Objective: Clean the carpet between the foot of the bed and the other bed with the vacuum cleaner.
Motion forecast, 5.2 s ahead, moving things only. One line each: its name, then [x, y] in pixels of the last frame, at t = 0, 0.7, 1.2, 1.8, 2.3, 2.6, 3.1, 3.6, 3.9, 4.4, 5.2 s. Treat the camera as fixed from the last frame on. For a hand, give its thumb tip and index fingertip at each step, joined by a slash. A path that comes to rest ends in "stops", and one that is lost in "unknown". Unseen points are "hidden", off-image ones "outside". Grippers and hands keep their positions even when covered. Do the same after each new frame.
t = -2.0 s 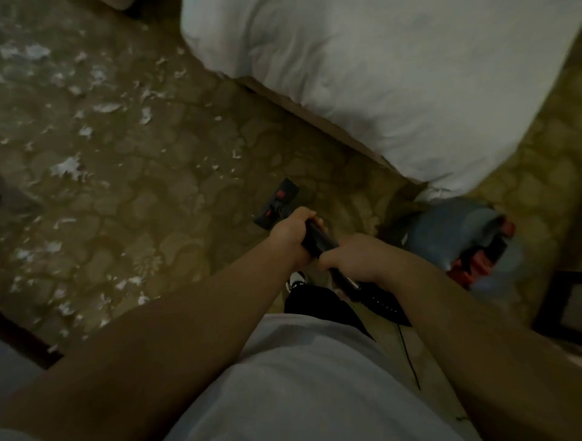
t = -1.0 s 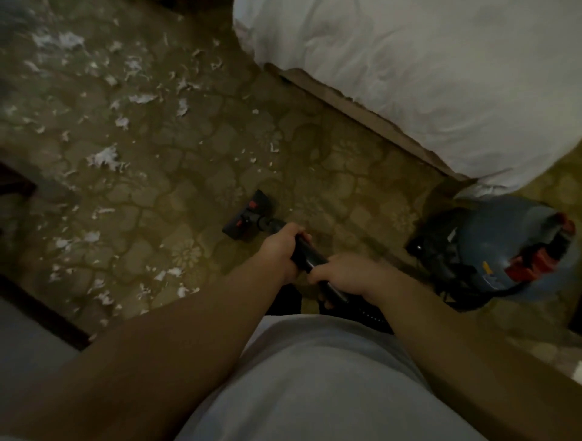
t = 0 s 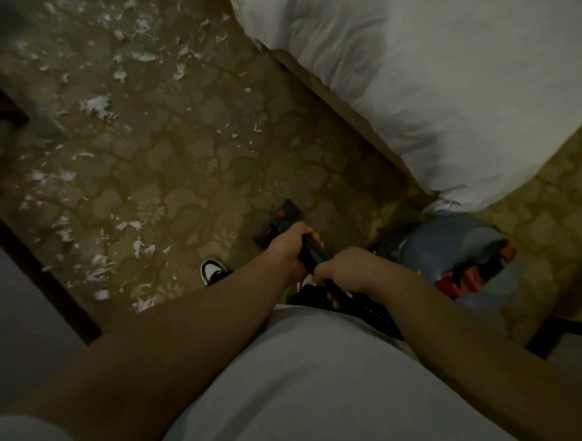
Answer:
black vacuum cleaner wand with floor nozzle: [312, 253] [107, 330] [12, 405] [74, 395] [143, 298] [136, 272] [79, 263] outside outside outside [61, 229]
left hand: [314, 233]/[314, 237] [110, 306]/[103, 314] [17, 381]/[2, 395] [72, 377]/[64, 387] [137, 284]/[135, 289] [129, 255]/[127, 259] [71, 242]/[75, 246] outside outside outside [63, 209]/[69, 212]
right hand: [316, 280]/[324, 288] [112, 349]/[128, 346] [19, 424]/[44, 411] [82, 409]/[100, 394] [157, 313]/[171, 304] [148, 287]/[165, 279] [74, 285]/[97, 283] outside outside outside [51, 249]/[73, 251]

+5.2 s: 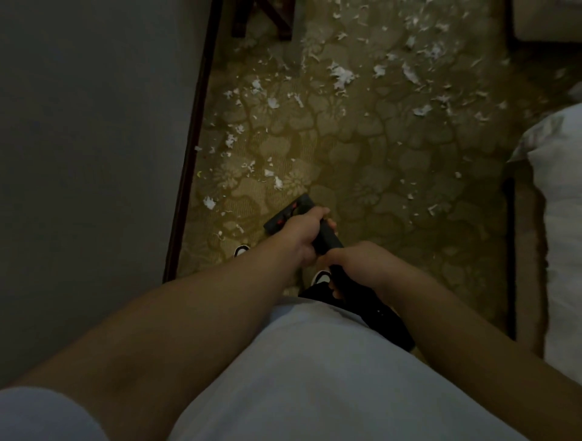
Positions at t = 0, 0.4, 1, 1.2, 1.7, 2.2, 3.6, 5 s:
black vacuum cleaner wand with floor nozzle: [326, 238] [283, 184] [181, 107] [178, 107] [199, 160] [275, 253] [157, 189] [296, 331]
left hand: [330, 213]/[333, 221] [290, 164]/[290, 168] [191, 92]/[189, 94] [186, 91]/[185, 94] [204, 142]/[202, 145] [275, 232]/[276, 237] [166, 172]/[161, 173] [286, 300]/[289, 312]
right hand: [320, 261]/[326, 272] [272, 201]/[281, 215] [168, 117]/[177, 129] [164, 118]/[175, 130] [190, 173]/[203, 185] [279, 275]/[291, 285] [143, 205]/[158, 213] [311, 366]/[321, 366]

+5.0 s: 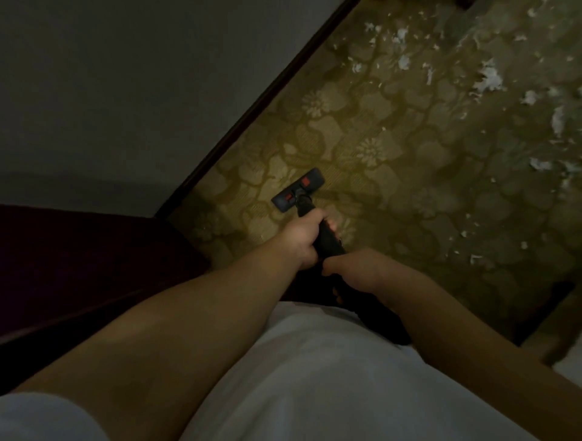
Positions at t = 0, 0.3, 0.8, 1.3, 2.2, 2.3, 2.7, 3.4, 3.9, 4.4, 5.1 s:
black vacuum cleaner wand with floor nozzle: [326, 243] [270, 303] [203, 341] [247, 327] [281, 325] [259, 324] [206, 323] [242, 295] [470, 345] [517, 421] [553, 299]
left hand: [331, 216]/[330, 224] [277, 271]/[275, 277] [206, 307]/[202, 316] [245, 298]/[244, 304] [282, 295]/[281, 303] [261, 295]/[259, 303] [214, 293]/[208, 301] [246, 269]/[243, 277] [475, 320]/[480, 329] [522, 412]/[526, 419] [557, 300]/[559, 302]
right hand: [323, 275]/[329, 283] [265, 341]/[273, 342] [200, 377]/[211, 380] [250, 358]/[257, 361] [280, 362]/[293, 362] [252, 363]/[268, 362] [199, 360]/[213, 364] [238, 330]/[246, 336] [461, 375]/[457, 383] [512, 430]/[482, 428] [552, 297]/[529, 300]

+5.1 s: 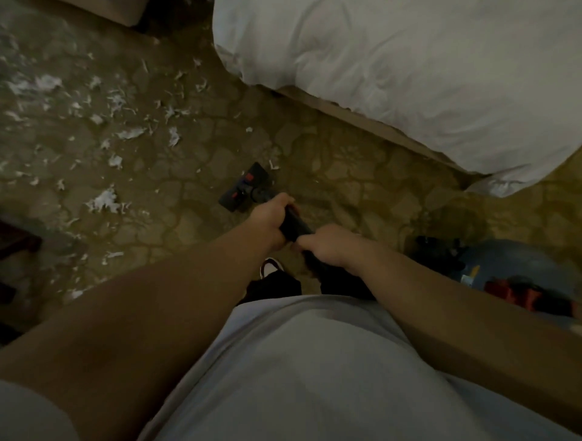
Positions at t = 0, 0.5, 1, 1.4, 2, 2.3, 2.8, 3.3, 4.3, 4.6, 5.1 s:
black vacuum cleaner wand with floor nozzle: [294, 226] [372, 189] [456, 193] [362, 161] [208, 137] [225, 148] [344, 139] [316, 98] [68, 3] [71, 9] [138, 15]
left hand: [293, 205]/[294, 211] [366, 172]/[369, 175] [454, 176]/[458, 179] [358, 150]/[360, 152] [209, 129]/[208, 130] [222, 139]/[223, 140] [340, 125]/[344, 128] [314, 84]/[316, 87] [78, 5]/[72, 1] [79, 11]/[76, 10] [140, 9]/[137, 7]
right hand: [294, 247]/[302, 258] [379, 205]/[383, 217] [463, 212]/[466, 222] [367, 173]/[373, 187] [202, 145]/[216, 153] [221, 157]/[236, 165] [346, 153]/[354, 165] [318, 107]/[327, 123] outside/[71, 6] [51, 1]/[72, 13] [134, 16]/[149, 26]

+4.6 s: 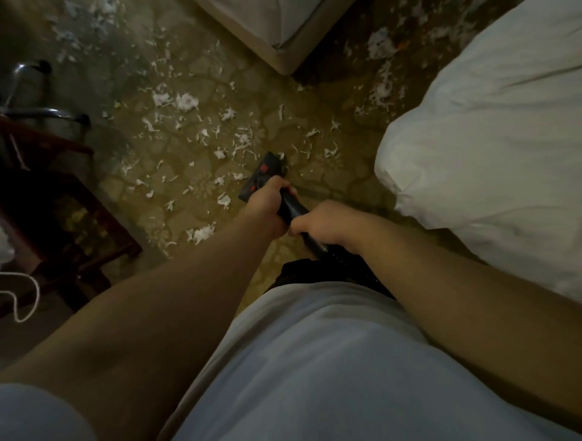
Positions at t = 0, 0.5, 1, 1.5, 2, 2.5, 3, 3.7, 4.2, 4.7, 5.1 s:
black vacuum cleaner wand with floor nozzle: [291, 208] [368, 256] [293, 252] [107, 238] [70, 246] [142, 274] [155, 304] [55, 346] [152, 305] [85, 338] [19, 395]
left hand: [289, 187]/[290, 192] [364, 227]/[365, 233] [288, 228]/[286, 231] [108, 213]/[108, 218] [69, 227]/[68, 229] [138, 250]/[140, 253] [150, 279]/[150, 282] [56, 325]/[53, 328] [150, 280]/[145, 283] [91, 314]/[84, 320] [24, 376]/[22, 381]
right hand: [287, 231]/[298, 231] [373, 286]/[381, 288] [296, 280]/[308, 280] [89, 261]/[115, 262] [59, 267]/[75, 269] [142, 298]/[151, 299] [153, 333]/[168, 329] [49, 371]/[69, 364] [154, 333]/[164, 335] [82, 360]/[93, 360] [17, 418]/[37, 406]

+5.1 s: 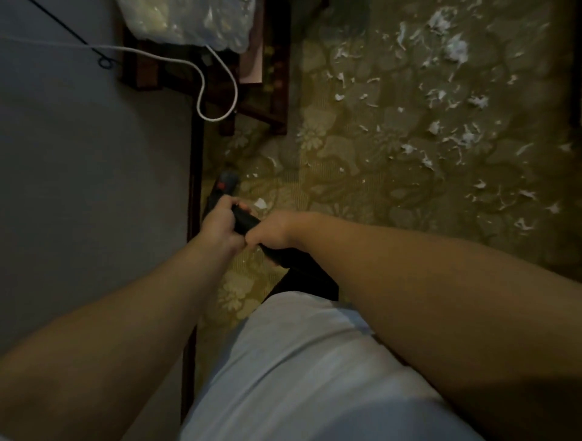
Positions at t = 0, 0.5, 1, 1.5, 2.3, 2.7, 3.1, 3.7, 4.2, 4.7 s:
black vacuum cleaner wand with floor nozzle: [244, 221] [315, 245] [357, 266] [234, 273] [273, 289] [370, 322] [376, 337] [187, 312] [180, 303] [351, 323]
left hand: [243, 201]/[244, 206] [314, 221]/[313, 227] [355, 237]/[354, 241] [231, 254]/[229, 259] [269, 268]/[268, 275] [360, 292]/[362, 299] [364, 301]/[365, 309] [188, 287]/[183, 295] [185, 282]/[183, 286] [354, 297]/[353, 304]
right hand: [250, 250]/[261, 250] [323, 273]/[334, 277] [364, 298]/[373, 303] [243, 295]/[258, 298] [285, 315]/[298, 314] [383, 360]/[391, 356] [390, 380]/[402, 381] [189, 339]/[206, 334] [178, 331]/[196, 327] [349, 355]/[358, 358]

